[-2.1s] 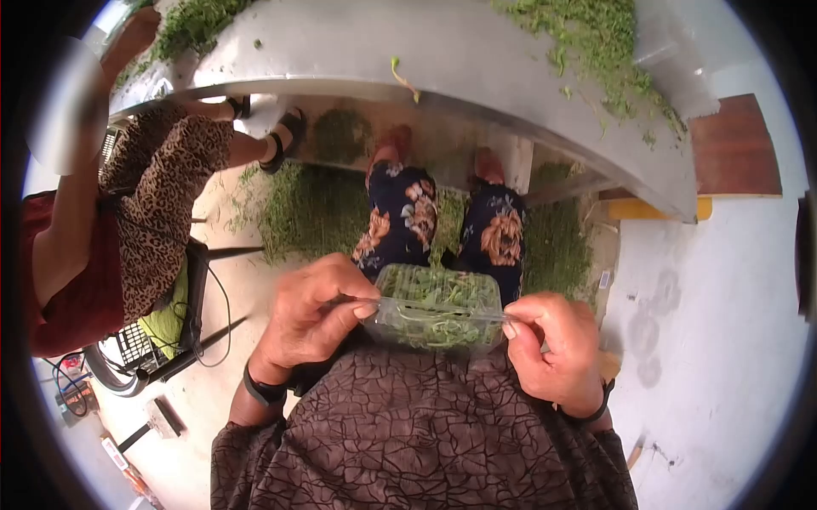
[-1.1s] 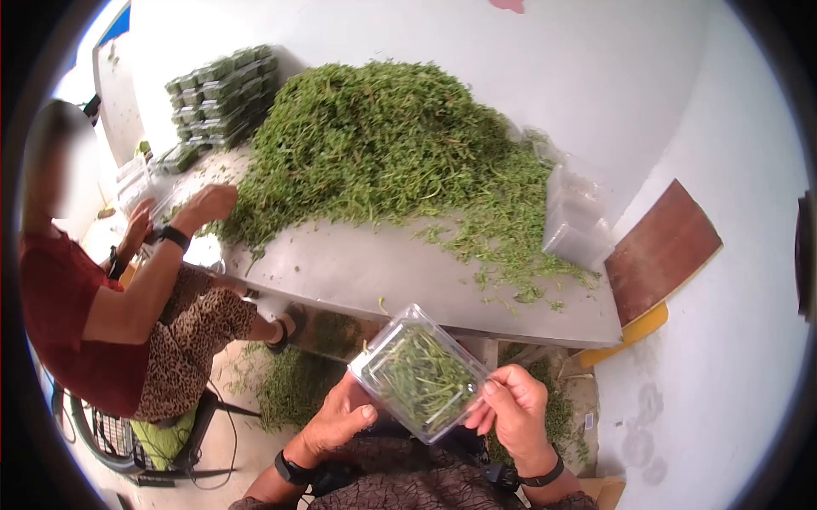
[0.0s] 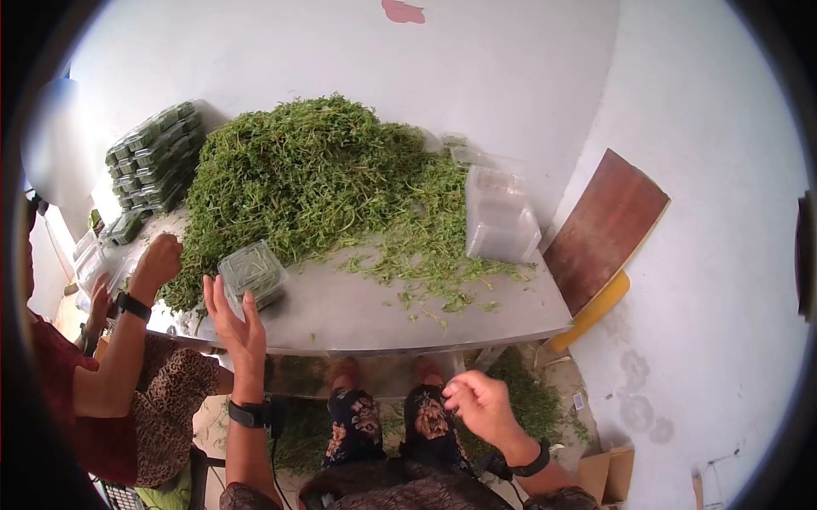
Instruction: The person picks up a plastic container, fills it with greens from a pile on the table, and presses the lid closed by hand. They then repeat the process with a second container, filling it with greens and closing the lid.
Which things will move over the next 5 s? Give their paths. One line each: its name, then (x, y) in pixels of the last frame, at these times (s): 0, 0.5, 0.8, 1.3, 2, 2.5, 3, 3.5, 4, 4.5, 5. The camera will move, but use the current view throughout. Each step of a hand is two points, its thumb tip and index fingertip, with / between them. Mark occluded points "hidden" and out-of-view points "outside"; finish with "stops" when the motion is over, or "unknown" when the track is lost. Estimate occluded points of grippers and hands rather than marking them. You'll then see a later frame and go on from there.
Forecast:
closed clear container packed with greens: (253, 277) (253, 276) (253, 276) (253, 276) (253, 276) (253, 276) (253, 276) (217, 276) stops
open clear plastic clamshell container: (499, 213) (499, 213) (498, 210) (498, 208) (499, 209) (500, 138) (401, 282) (396, 295) (396, 283) (376, 280) (349, 285)
left hand: (243, 295)/(216, 277) (340, 320)/(338, 302) (340, 319)/(336, 309) (339, 318)/(336, 309) (337, 318)/(334, 310) (339, 317)/(334, 310) (338, 314)/(334, 305) (279, 293)/(258, 273) (283, 312)/(275, 296) (299, 321)/(280, 291) (342, 346)/(276, 312)
right hand: (448, 390)/(446, 389) (514, 241)/(513, 224) (499, 230)/(494, 229) (495, 228)/(490, 228) (493, 198)/(489, 195) (534, 119)/(529, 113) (409, 309)/(391, 299) (424, 354)/(408, 344) (437, 338)/(428, 327) (380, 348)/(365, 335) (314, 352)/(299, 333)

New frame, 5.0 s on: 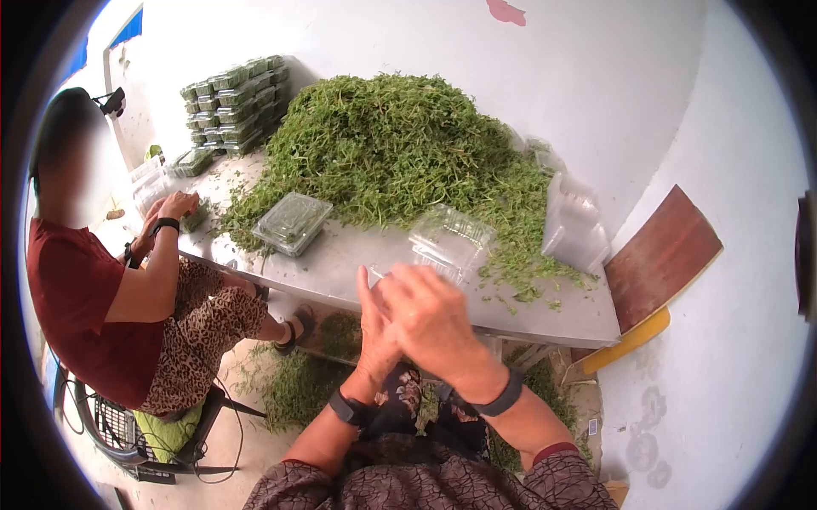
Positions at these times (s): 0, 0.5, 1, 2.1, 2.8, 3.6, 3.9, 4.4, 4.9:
open clear plastic clamshell container: (437, 255) (414, 252) (393, 256) (390, 257) (394, 254) (409, 247) (417, 253) (409, 251) (407, 251)
large handful of leafy greens: hidden hidden hidden (417, 133) (417, 129) (515, 220) (516, 229) hidden hidden
left hand: (422, 310)/(361, 265) (367, 273)/(348, 249) (337, 270)/(319, 245) (409, 302)/(420, 281) (414, 297)/(418, 281) (411, 288)/(426, 270) stops
right hand: (402, 308)/(392, 287) (472, 279)/(463, 259) (450, 270)/(451, 269) (418, 157)/(414, 112) (429, 135)/(413, 115) (551, 229)/(538, 226) (545, 234)/(541, 217) (519, 228)/(523, 213) (530, 230)/(534, 218)

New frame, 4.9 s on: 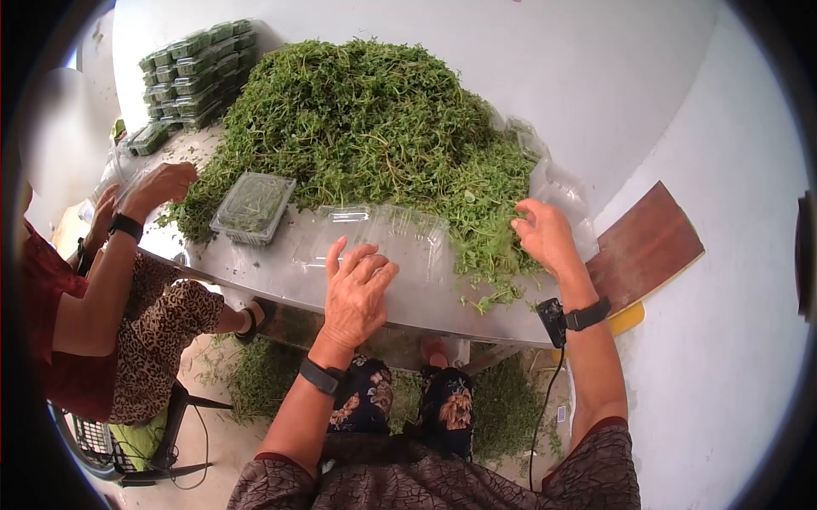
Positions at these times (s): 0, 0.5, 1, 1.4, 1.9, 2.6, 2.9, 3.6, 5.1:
handful of leafy greens: hidden hidden (495, 241) (494, 238) (497, 243) (503, 234) (487, 204) (407, 254) (407, 254)
handful of leafy greens: hidden hidden hidden hidden hidden hidden hidden (495, 226) (482, 239)
right hand: (514, 225)/(519, 210) (507, 294)/(498, 268) (500, 247)/(516, 230) (505, 238)/(509, 218) (497, 254)/(509, 229) (511, 223)/(509, 219) (484, 197)/(486, 190) (502, 214)/(512, 192) (489, 244)/(497, 237)

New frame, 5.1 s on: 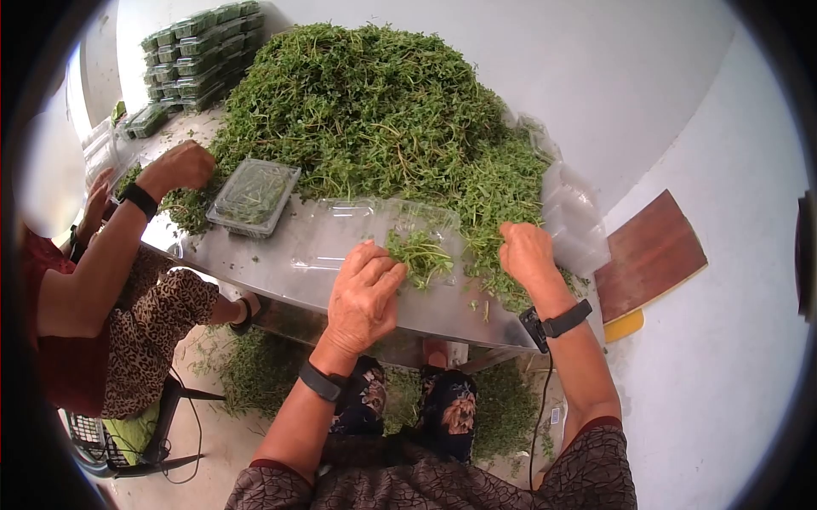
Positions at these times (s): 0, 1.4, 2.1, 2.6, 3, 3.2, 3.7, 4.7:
open clear plastic clamshell container: (383, 242) (384, 246) (383, 243) (385, 260) (394, 268) (395, 265) (396, 270) (388, 265)
handful of leafy greens: (417, 256) (417, 256) (417, 256) (391, 275) (404, 284) (411, 279) (413, 283) (402, 279)
handful of leafy greens: (493, 240) (414, 231) (414, 231) hidden hidden hidden hidden hidden
left hand: (385, 288)/(403, 269) (384, 284)/(399, 261) (396, 287)/(408, 270) (332, 277)/(365, 258) (402, 310)/(384, 246) (411, 323)/(404, 258) (399, 326)/(402, 307) (390, 324)/(392, 304)
right hand: (500, 246)/(509, 240) (469, 289)/(465, 282) (469, 299)/(462, 294) unknown

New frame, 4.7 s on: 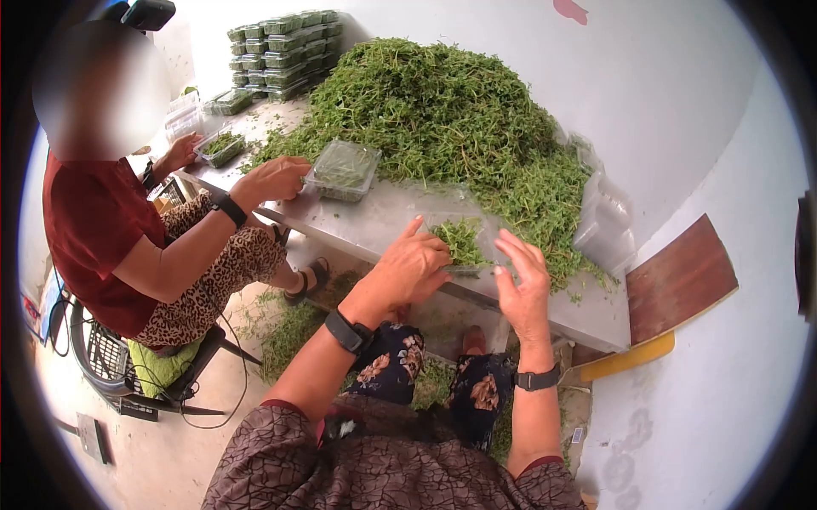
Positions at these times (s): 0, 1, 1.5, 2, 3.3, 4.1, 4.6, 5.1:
handful of leafy greens: (457, 242) (453, 243) (453, 239) (448, 241) (449, 244) (443, 232) stops
left hand: (442, 280)/(446, 264) (435, 276)/(440, 265) (436, 277)/(441, 267) (436, 276)/(441, 268) (432, 283)/(426, 265) (415, 261)/(418, 244) (426, 353)/(427, 345) (426, 347)/(422, 345)
right hand: (503, 267)/(500, 242) (485, 275)/(473, 258) (464, 252)/(467, 254) (461, 250)/(466, 238) (461, 280)/(466, 265) (488, 277)/(490, 253) (547, 233)/(558, 206) (562, 219)/(562, 220)

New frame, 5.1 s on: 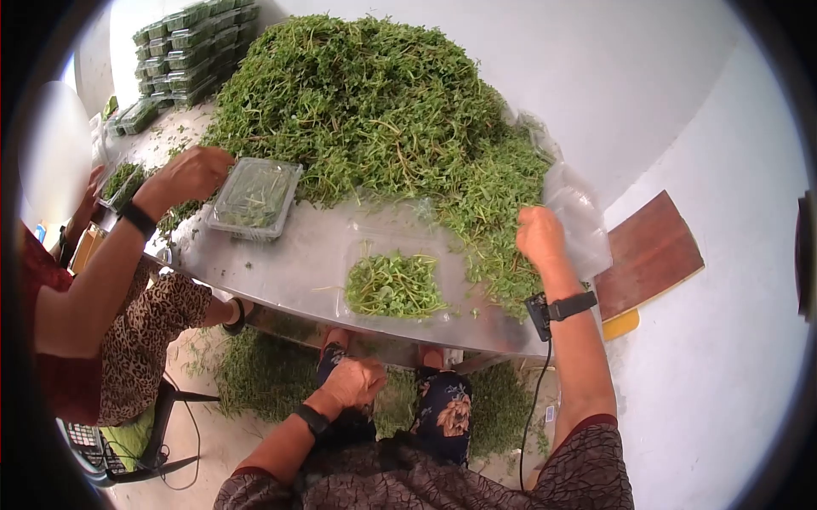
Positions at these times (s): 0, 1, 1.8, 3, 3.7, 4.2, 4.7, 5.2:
handful of leafy greens: (511, 222) (387, 280) hidden hidden hidden hidden hidden hidden
left hand: (383, 384)/(378, 380) (378, 378)/(373, 376) (382, 378)/(376, 375) (313, 301)/(318, 291) (337, 251)/(343, 251) (279, 283)/(288, 290) (383, 314)/(373, 261) (404, 321)/(395, 270)
right hand: (526, 226)/(525, 227) (437, 259)/(431, 231) (359, 320)/(355, 288) (364, 308)/(368, 292) (366, 307)/(372, 291) (366, 307)/(369, 292) (410, 293)/(403, 266) (471, 308)/(469, 293)

